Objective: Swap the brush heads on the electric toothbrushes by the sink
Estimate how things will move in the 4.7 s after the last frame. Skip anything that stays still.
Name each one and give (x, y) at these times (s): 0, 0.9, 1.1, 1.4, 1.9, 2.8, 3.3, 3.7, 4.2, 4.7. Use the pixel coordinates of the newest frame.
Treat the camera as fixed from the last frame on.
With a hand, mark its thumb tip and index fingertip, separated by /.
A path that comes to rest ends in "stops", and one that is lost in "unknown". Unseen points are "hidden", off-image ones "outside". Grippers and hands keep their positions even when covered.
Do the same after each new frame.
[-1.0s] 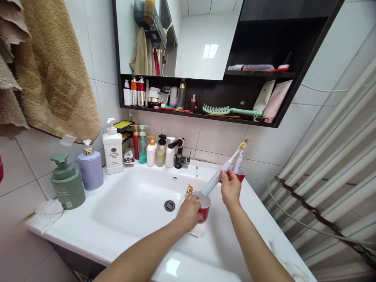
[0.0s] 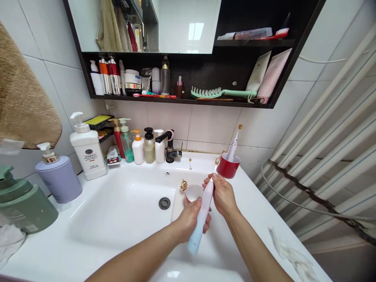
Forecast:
pink and blue electric toothbrush handle: (201, 217) (201, 217) (201, 218) (201, 217) (201, 213) (203, 216) (190, 203) (189, 202) (198, 209) (200, 214)
white brush head with yellowish bristles: (216, 167) (217, 169) (217, 169) (217, 170) (219, 170) (234, 171) (202, 164) (187, 161) (183, 163) (183, 163)
white brush head with yellow-green bristles: (190, 163) (190, 163) (190, 163) (190, 163) (190, 163) (190, 163) (190, 163) (190, 163) (215, 164) (220, 170)
left hand: (199, 194)/(209, 210) (201, 195)/(209, 211) (201, 195)/(208, 211) (202, 196)/(208, 211) (203, 197)/(207, 211) (202, 198)/(205, 214) (180, 183)/(193, 198) (181, 181)/(193, 195) (197, 193)/(202, 206) (202, 199)/(205, 213)
right hand: (213, 173)/(209, 177) (213, 174)/(212, 177) (214, 174)/(212, 177) (214, 174)/(212, 177) (215, 174)/(213, 177) (226, 172)/(224, 174) unknown

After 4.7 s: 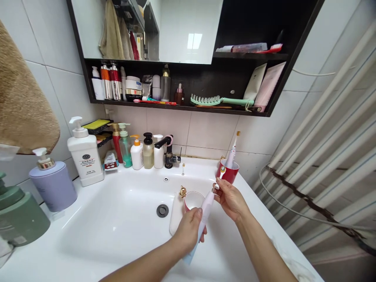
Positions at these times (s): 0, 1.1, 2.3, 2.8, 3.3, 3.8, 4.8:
pink and blue electric toothbrush handle: (200, 224) (200, 228) (190, 205) (177, 200) (180, 207) (181, 209) (181, 205)
white brush head with yellow-green bristles: (220, 177) (215, 175) (194, 158) (157, 163) (161, 166) stops
left hand: (203, 208)/(206, 223) (200, 204)/(208, 220) (189, 189)/(195, 199) (162, 172)/(167, 173) (166, 175)/(171, 177) stops
right hand: (218, 178)/(220, 185) (212, 181)/(209, 184) (197, 188)/(190, 189) (178, 205)/(175, 203) (179, 205)/(178, 212) (179, 207)/(179, 215) (181, 209)/(179, 202)

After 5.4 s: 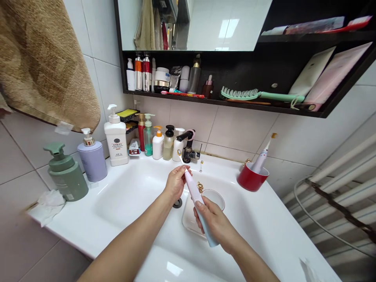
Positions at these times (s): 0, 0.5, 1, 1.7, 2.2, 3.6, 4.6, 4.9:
pink and blue electric toothbrush handle: (199, 205) (199, 204) (199, 204) (199, 211) (204, 204) (210, 216) (196, 195) (205, 191)
white brush head with yellow-green bristles: (181, 158) (180, 158) (182, 159) (188, 159) (202, 153) (240, 173) (180, 156) (198, 147)
left hand: (187, 166)/(189, 168) (187, 167)/(188, 168) (188, 167)/(188, 168) (191, 169)/(192, 170) (197, 173)/(207, 180) (215, 190)/(220, 206) (185, 165)/(187, 167) (191, 170)/(196, 173)
right hand: (198, 200)/(197, 210) (196, 202)/(195, 206) (196, 202)/(194, 204) (195, 199)/(193, 208) (204, 194)/(197, 208) (226, 184)/(216, 184) (198, 201)/(192, 194) (206, 195)/(202, 189)

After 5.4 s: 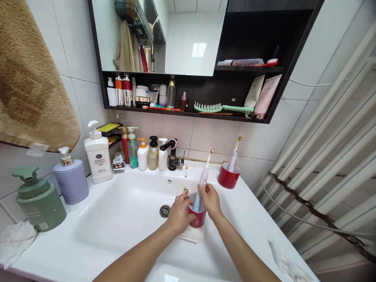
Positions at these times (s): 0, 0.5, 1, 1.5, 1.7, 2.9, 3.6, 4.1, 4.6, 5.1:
red cup with gold handle: (197, 213) (202, 200) (209, 172) stops
red cup with gold handle: (229, 176) (229, 176) (229, 176) (229, 176) (229, 176) (226, 177) (210, 204) (190, 213) (190, 204) (190, 204)
pink and blue electric toothbrush handle: (201, 189) (204, 180) (211, 156) stops
Hello Kitty electric toothbrush handle: (232, 162) (232, 162) (232, 162) (232, 162) (232, 162) (232, 161) (221, 192) (195, 192) (190, 180) (197, 222)
white brush head with yellow-green bristles: (210, 156) (208, 155) (216, 139) stops
white brush head with orange bristles: (238, 143) (238, 143) (238, 143) (238, 143) (238, 143) (238, 144) (235, 166) (199, 169) (187, 142) (212, 175)
left hand: (191, 215)/(194, 206) (198, 200)/(201, 197) (209, 173)/(210, 170) (207, 173)/(209, 164) (205, 169)/(205, 157) (196, 178)/(202, 199) (192, 208)/(191, 207) (197, 200)/(193, 187) (191, 175)/(190, 168) (196, 202)/(205, 216)
right hand: (200, 185)/(200, 186) (202, 180)/(203, 181) (208, 159)/(210, 160) (213, 161)/(214, 157) (216, 165)/(219, 155) (224, 166)/(223, 170) (215, 212)/(216, 210) (192, 214)/(192, 209) (204, 192)/(203, 184) (209, 185)/(204, 185)

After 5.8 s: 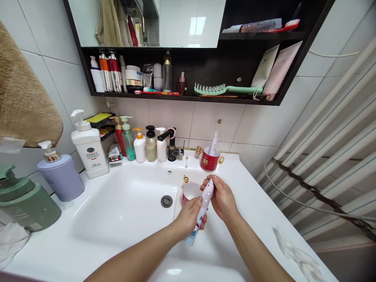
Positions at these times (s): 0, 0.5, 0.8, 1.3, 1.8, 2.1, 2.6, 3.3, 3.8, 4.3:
Hello Kitty electric toothbrush handle: (200, 211) (201, 213) (202, 216) (202, 216) (193, 208) (191, 205) (193, 206) (204, 224) stops
white brush head with yellowish bristles: (186, 161) (186, 161) (186, 161) (186, 161) (186, 161) (186, 161) (189, 161) (223, 172) stops
white brush head with orange bristles: (218, 165) (219, 166) (219, 165) (219, 168) (194, 163) stops
left hand: (201, 195)/(206, 209) (202, 199)/(206, 211) (203, 199)/(207, 211) (203, 200)/(207, 214) (189, 187)/(198, 201) (186, 184)/(198, 197) (191, 187)/(198, 201) (205, 202)/(212, 218) (204, 201)/(211, 217) (202, 200)/(211, 217)
right hand: (213, 176)/(209, 179) (215, 176)/(210, 178) (215, 175)/(209, 177) (216, 175)/(213, 173) (193, 166)/(193, 166) (190, 164)/(189, 165) (191, 165)/(190, 164) (218, 177)/(220, 179) (218, 176)/(219, 179) (216, 177)/(216, 179)

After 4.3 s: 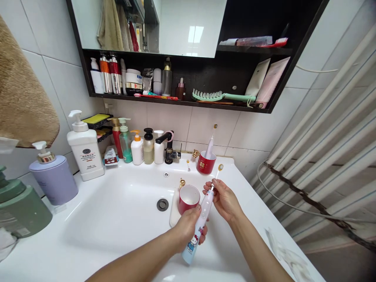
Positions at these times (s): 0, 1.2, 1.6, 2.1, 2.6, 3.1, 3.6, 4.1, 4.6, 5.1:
red cup with gold handle: (189, 200) (189, 200) (189, 200) (189, 200) (189, 200) (189, 200) (189, 200) (189, 200) (190, 203) (202, 205)
Hello Kitty electric toothbrush handle: (199, 225) (202, 218) (211, 226) (219, 221) (209, 206) (205, 207) (203, 206) (197, 190) (211, 171) (205, 182)
white brush head with yellowish bristles: (217, 175) (218, 173) (225, 172) (237, 168) (224, 168) (219, 167) (216, 165) (204, 154) (238, 141) (209, 158)
left hand: (199, 202)/(207, 219) (204, 204)/(208, 218) (214, 204)/(216, 220) (230, 232)/(218, 228) (218, 224)/(211, 220) (213, 222)/(209, 220) (214, 218)/(209, 215) (204, 205)/(203, 199) (191, 209)/(188, 197) (204, 207)/(205, 205)
right hand: (212, 180)/(213, 182) (216, 177)/(211, 182) (220, 179)/(215, 186) (234, 176)/(226, 181) (224, 176)/(218, 178) (217, 177)/(212, 179) (217, 178)/(208, 178) (198, 190)/(193, 187) (207, 173)/(206, 170) (204, 186)/(201, 185)

